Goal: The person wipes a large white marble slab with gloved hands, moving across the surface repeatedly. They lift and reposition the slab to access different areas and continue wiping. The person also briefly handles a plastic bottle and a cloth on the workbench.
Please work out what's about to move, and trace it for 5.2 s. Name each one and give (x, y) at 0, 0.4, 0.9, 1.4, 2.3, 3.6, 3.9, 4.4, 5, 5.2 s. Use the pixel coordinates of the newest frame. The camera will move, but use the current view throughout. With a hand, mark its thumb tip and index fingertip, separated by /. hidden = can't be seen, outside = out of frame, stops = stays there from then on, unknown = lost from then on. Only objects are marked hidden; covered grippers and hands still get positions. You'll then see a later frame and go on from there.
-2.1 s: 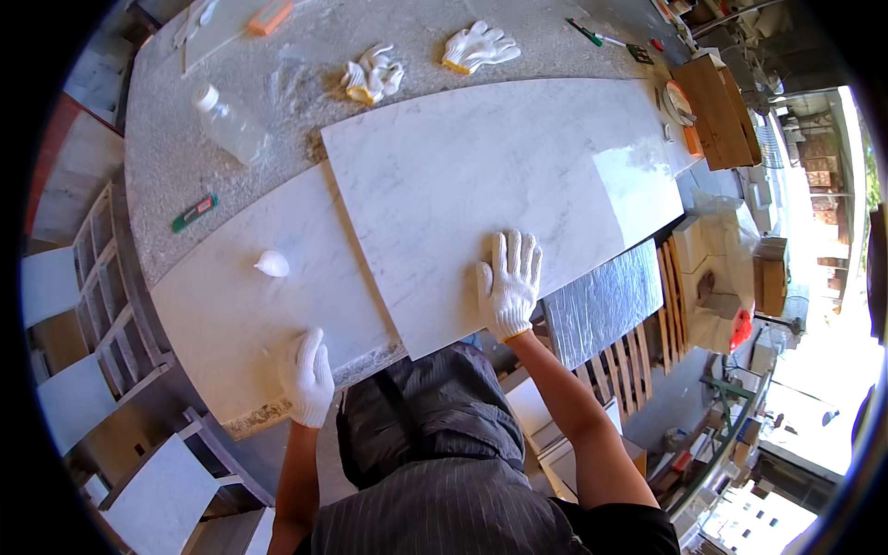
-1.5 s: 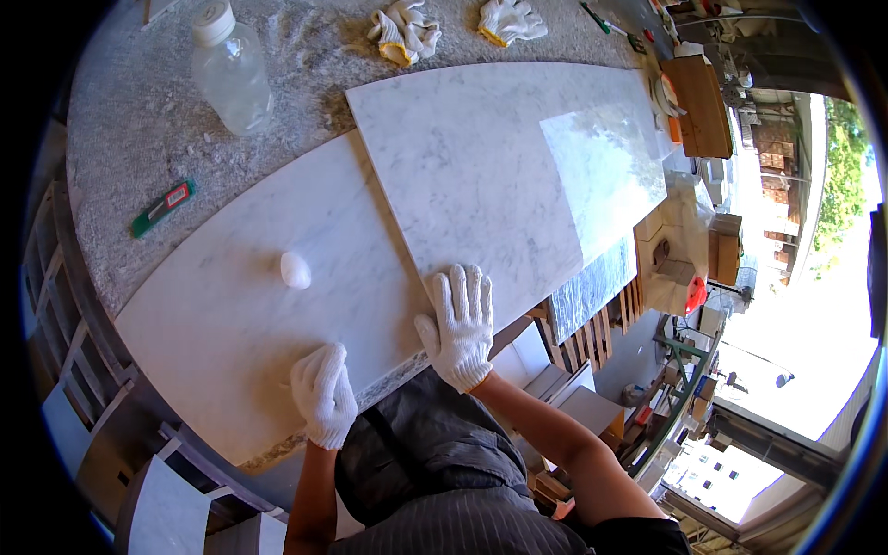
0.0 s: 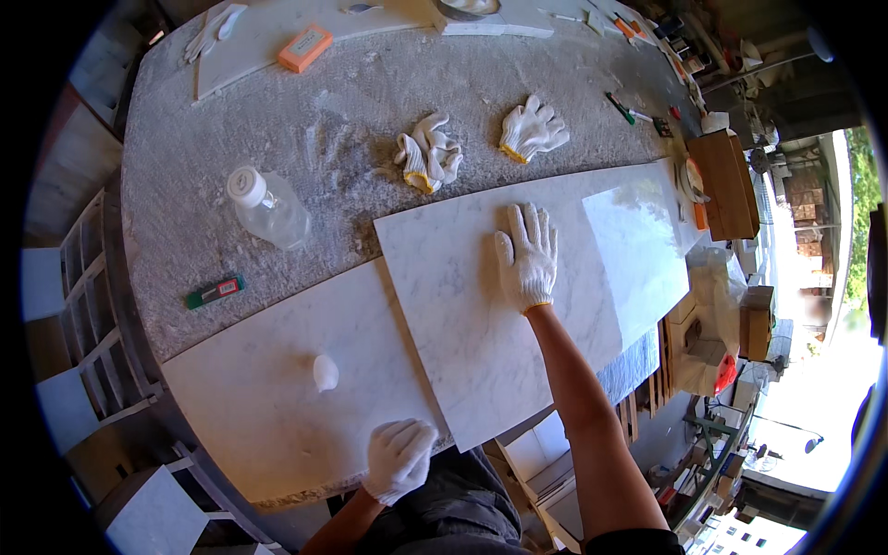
flat white knit glove with yellow cuff: (531, 130) (531, 130) (528, 128) (555, 121) (401, 250) (554, 227) (651, 172) (644, 186) (623, 208) (673, 235)
left hand: (430, 443)/(434, 431) (429, 346)/(427, 323) (414, 344)/(414, 323) (418, 341)/(420, 320) (413, 342)/(409, 319) (372, 361)/(358, 338) (375, 360)/(361, 337) (372, 361)/(358, 337) (362, 355)/(346, 332) (368, 353)/(351, 330)
right hand: (502, 236)/(518, 210) (512, 162)/(533, 141) (508, 171)/(522, 153) (581, 126)/(564, 129) (413, 271)/(398, 237) (554, 224)/(560, 189) (644, 177)/(647, 166) (644, 190)/(650, 176) (624, 217)/(631, 197) (669, 242)/(677, 231)

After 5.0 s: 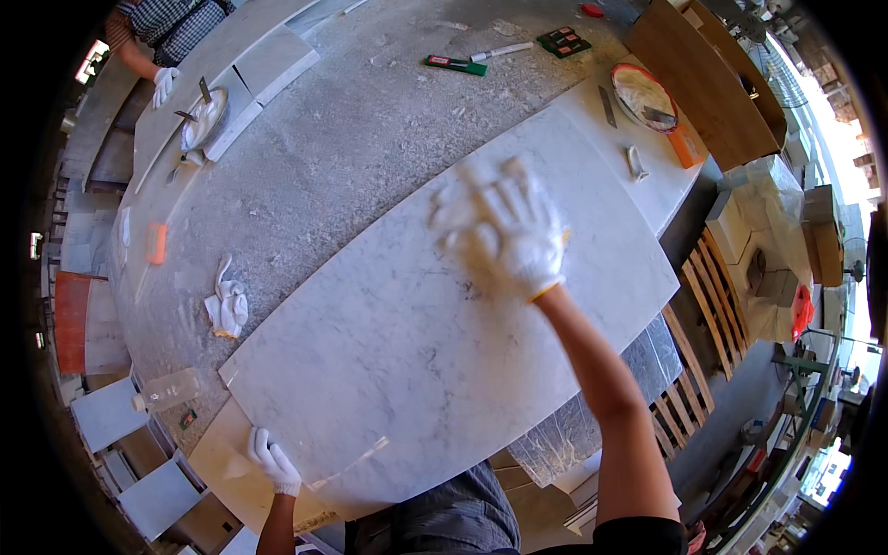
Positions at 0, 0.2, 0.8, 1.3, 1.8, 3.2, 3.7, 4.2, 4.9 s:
flat white knit glove with yellow cuff: (488, 219) (623, 205) (608, 264) (493, 402) (634, 284) (501, 278) (333, 483) (373, 474) (357, 461)
left hand: (273, 445)/(261, 430) (275, 443)/(263, 428) (271, 439)/(257, 425) (272, 438)/(259, 423) (274, 434)/(263, 419) (285, 433)/(275, 420) (291, 499)/(269, 494) (275, 461)/(237, 448) (247, 465)/(228, 457)
right hand: (489, 235)/(496, 196) (613, 223)/(628, 197) (599, 283)/(615, 249) (489, 419)/(504, 384) (628, 301)/(647, 273) (484, 294)/(498, 254) (336, 497)/(325, 474) (375, 492)/(373, 472) (357, 477)/(358, 453)

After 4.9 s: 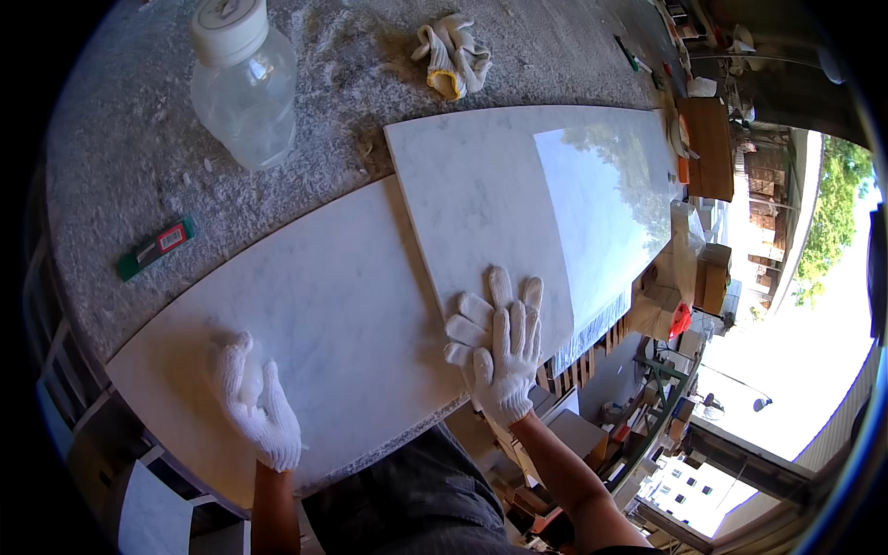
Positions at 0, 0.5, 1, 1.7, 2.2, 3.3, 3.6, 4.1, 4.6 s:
flat white knit glove with yellow cuff: (493, 322) (553, 139) (546, 148) (576, 187) (615, 179) (615, 176) (620, 172) (625, 170) (626, 169)
small white cotton wad: (251, 380) (252, 379) (240, 363) (221, 372) (219, 378) hidden hidden hidden hidden
left hand: (259, 365)/(231, 347) (263, 362)/(238, 349) (249, 342)/(227, 334) (220, 354)/(214, 348) (230, 386)/(222, 377) (275, 413)/(233, 410) (409, 364)/(363, 348) (478, 308)/(453, 282) (502, 294)/(504, 269)
right hand: (479, 349)/(503, 308) (552, 161)/(572, 128) (534, 166)/(559, 138) (574, 208)/(588, 177) (621, 189)/(630, 168) (615, 194)/(628, 172) (618, 188)/(628, 165) (630, 187)/(635, 165) (632, 189)/(636, 166)

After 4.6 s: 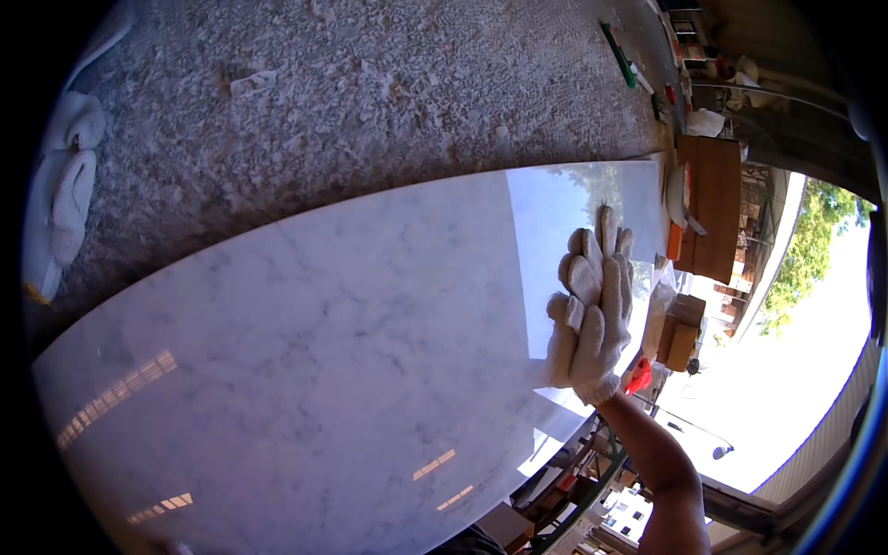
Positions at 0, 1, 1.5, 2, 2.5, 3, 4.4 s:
flat white knit glove with yellow cuff: (588, 271) (595, 161) (570, 177) (638, 165) (656, 176) (621, 174) (617, 241)
left hand: outside outside outside outside outside/(178, 547) outside (555, 264)/(574, 202)
right hand: (591, 310)/(607, 266) (602, 178)/(612, 145) (580, 203)/(582, 161) (646, 180)/(649, 170) (656, 171)/(652, 170) (629, 188)/(637, 173) (617, 258)/(627, 239)

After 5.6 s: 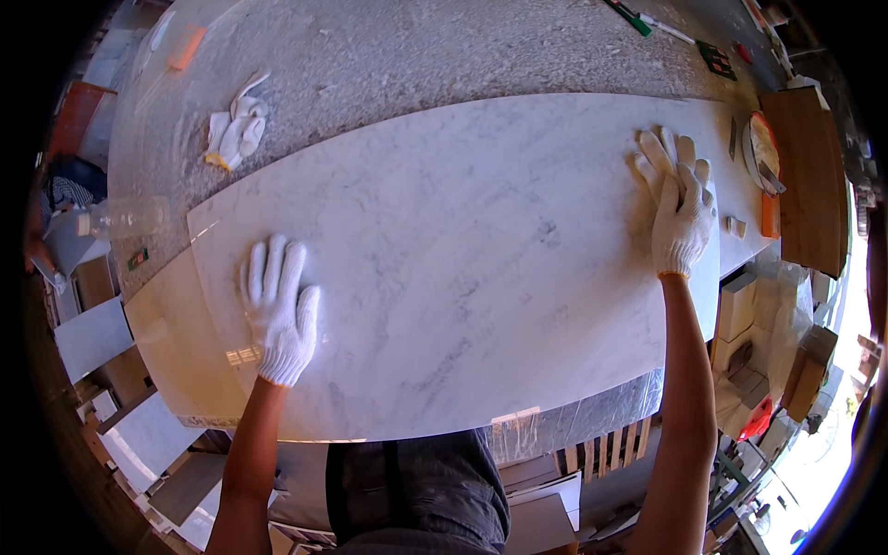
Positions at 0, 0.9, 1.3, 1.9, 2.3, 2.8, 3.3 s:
flat white knit glove with yellow cuff: (667, 166) (647, 273) (590, 316) (595, 319) (589, 320) (443, 390) (486, 315)
left hand: (313, 288)/(296, 248) (308, 401)/(288, 372) (319, 422)/(308, 391) (320, 438)/(320, 418) (313, 434)/(313, 417) (309, 429)/(313, 411) (299, 409)/(304, 389)
right hand: (673, 180)/(682, 168) (647, 290)/(665, 273) (584, 335)/(614, 317) (588, 344)/(612, 327) (585, 346)/(607, 327) (437, 407)/(449, 384) (489, 330)/(500, 298)

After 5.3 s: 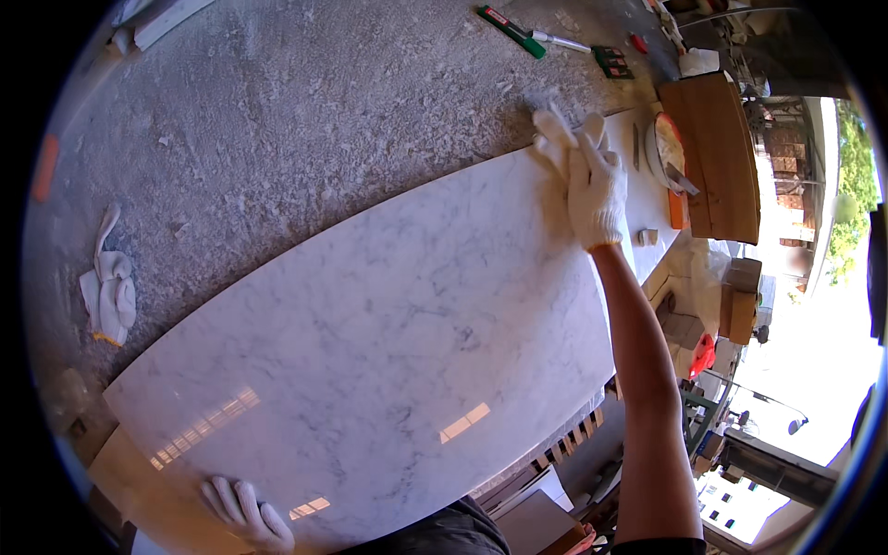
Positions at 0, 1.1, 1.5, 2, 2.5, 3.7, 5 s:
flat white knit glove with yellow cuff: (566, 143) (400, 455) stops
left hand: (278, 506)/(258, 491) (372, 304)/(370, 249) (378, 297)/(374, 244) (376, 299)/(372, 245) (382, 293)/(380, 242) (268, 482)/(243, 460) (271, 515)/(249, 496)
right hand: (570, 162)/(572, 142) (539, 246)/(564, 213) (566, 155)/(589, 139) (558, 150)/(580, 133) (520, 172)/(547, 142) (509, 261)/(517, 223) (512, 350)/(534, 311)

